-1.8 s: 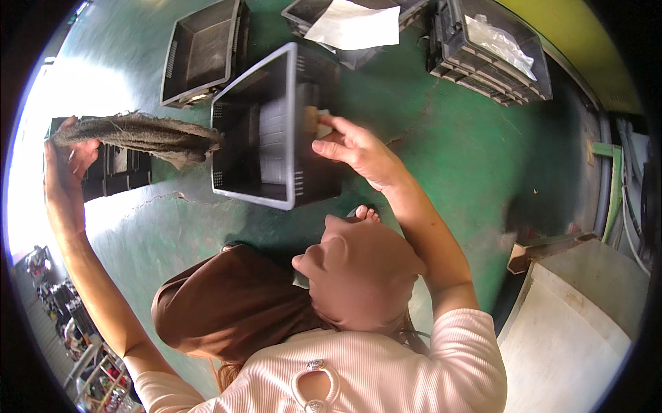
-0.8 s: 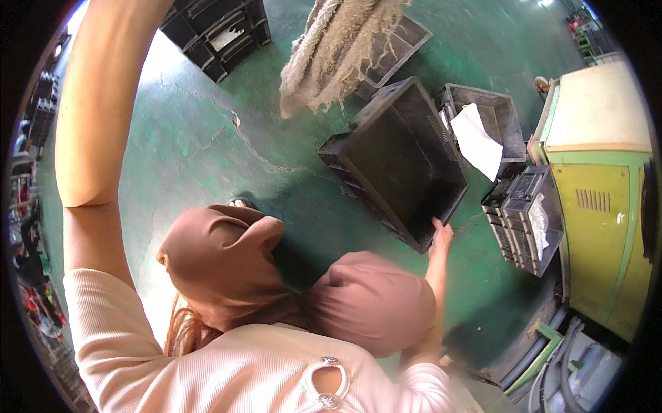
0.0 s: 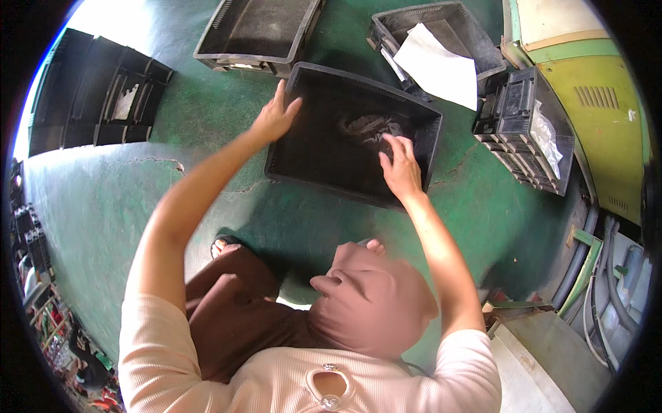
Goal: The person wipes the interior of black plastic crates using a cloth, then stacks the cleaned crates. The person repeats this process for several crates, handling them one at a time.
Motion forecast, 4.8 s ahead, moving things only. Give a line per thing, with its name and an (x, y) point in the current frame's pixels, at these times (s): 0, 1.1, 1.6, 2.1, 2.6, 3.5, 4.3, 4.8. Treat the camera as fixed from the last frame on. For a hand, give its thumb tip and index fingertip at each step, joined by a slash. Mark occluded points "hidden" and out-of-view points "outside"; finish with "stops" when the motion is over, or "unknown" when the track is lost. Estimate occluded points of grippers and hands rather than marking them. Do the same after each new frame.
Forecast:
frayed grey cloth: (370, 129) (414, 148) (311, 161) (328, 121) (352, 176) (370, 171) (311, 161) (356, 180)
left hand: (298, 100)/(279, 81) (309, 106)/(306, 84) (304, 103)/(300, 86) (309, 99)/(303, 82) (311, 103)/(305, 86) (303, 102)/(297, 85) stops
right hand: (383, 154)/(386, 136) (421, 139)/(424, 139) (304, 162)/(298, 153) (318, 124)/(312, 118) (358, 182)/(345, 178) (375, 175)/(367, 167) (311, 163)/(301, 154) (360, 184)/(351, 183)

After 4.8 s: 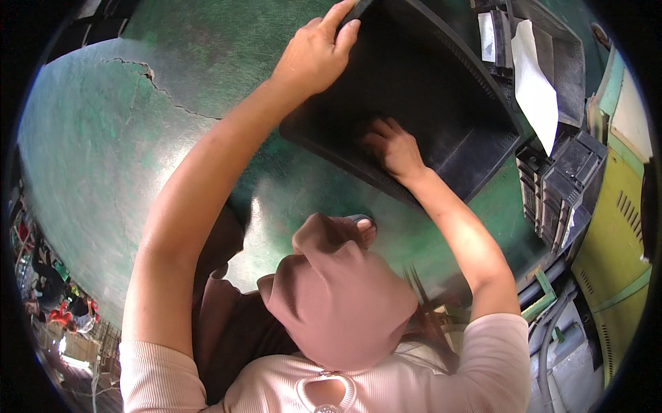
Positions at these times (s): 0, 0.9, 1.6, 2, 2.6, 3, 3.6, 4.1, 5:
black plastic crate: (409, 103) (476, 157) (411, 118) (415, 127) (394, 100) (393, 103) (394, 97) (394, 95) (401, 95)
frayed grey cloth: (370, 142) (309, 131) (324, 120) (301, 160) (318, 117) (301, 85) (317, 123) (327, 111) (307, 40)
left hand: (355, 21)/outside (460, 62)/outside (307, 85)/(280, 45) (309, 98)/(285, 58) (293, 62)/(277, 44) (278, 62)/(280, 47) (276, 65)/(283, 48) (279, 65)/(278, 48) (292, 60)/(279, 40)
right hand: (373, 149)/(363, 143) (307, 132)/(313, 106) (313, 130)/(316, 119) (305, 161)/(307, 152) (313, 118)/(319, 111) (303, 97)/(305, 85) (316, 127)/(315, 119) (325, 109)/(327, 102) (306, 43)/(306, 35)

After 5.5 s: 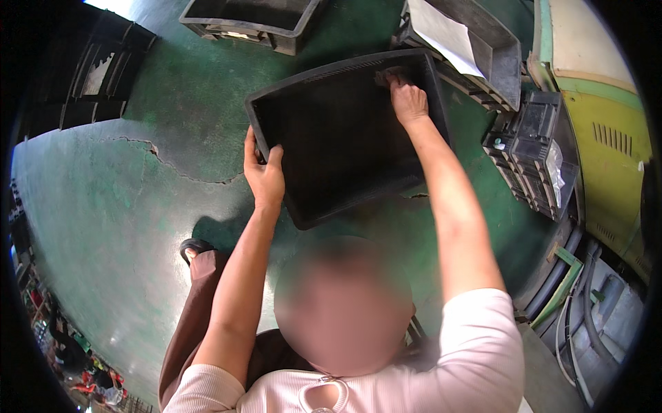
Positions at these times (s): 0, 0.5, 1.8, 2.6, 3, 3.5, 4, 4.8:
black plastic crate: (346, 136) (351, 136) (403, 153) (426, 142) (397, 153) (363, 109) (361, 119) (374, 138)
frayed grey cloth: (391, 78) (412, 132) (351, 154) (379, 114) (342, 132) (369, 108) (403, 77) (404, 115)
left hand: (277, 146)/(256, 127) (284, 150)/(261, 126) (418, 98)/(433, 24) (480, 110)/(493, 60) (477, 107)/(487, 57) (472, 44)/(464, 13) (464, 59)/(460, 25) (487, 67)/(476, 26)
right hand: (392, 86)/(388, 83) (415, 127)/(414, 117) (343, 165)/(337, 152) (362, 126)/(355, 115) (332, 144)/(322, 131) (411, 63)/(408, 30) (406, 103)/(394, 83) (391, 124)/(386, 108)

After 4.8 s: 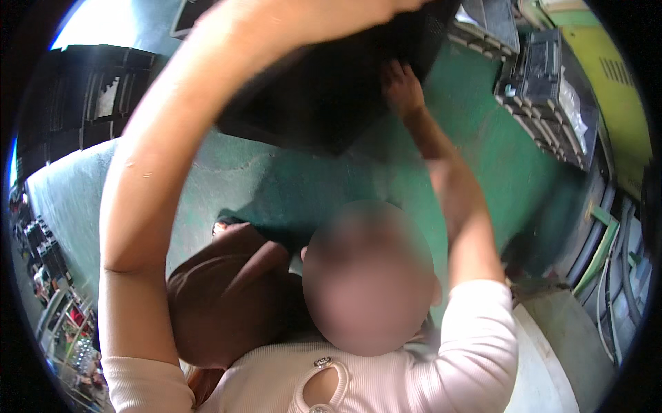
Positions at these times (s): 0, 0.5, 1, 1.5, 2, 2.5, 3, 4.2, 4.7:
black plastic crate: (326, 77) (281, 89) (307, 128) (300, 130) (304, 131) (314, 153) (322, 150) (321, 150) (308, 126)
frayed grey cloth: (391, 67) (473, 104) (294, 136) (249, 114) (256, 118) (345, 95) (288, 96) (273, 92) (323, 113)
left hand: outside (182, 54)/(185, 41) (221, 131)/(220, 119) (225, 136)/(223, 120) (236, 162)/(229, 141) (244, 69)/(254, 57) (255, 68)/(266, 72) (247, 69)/(265, 77) (211, 104)/(214, 93)
right hand: (381, 79)/(372, 64) (491, 80)/(487, 81) (283, 93)/(287, 92) (242, 106)/(245, 105) (247, 120)/(251, 115) (331, 95)/(345, 91) (279, 106)/(276, 92) (266, 95)/(270, 92) (318, 98)/(327, 95)

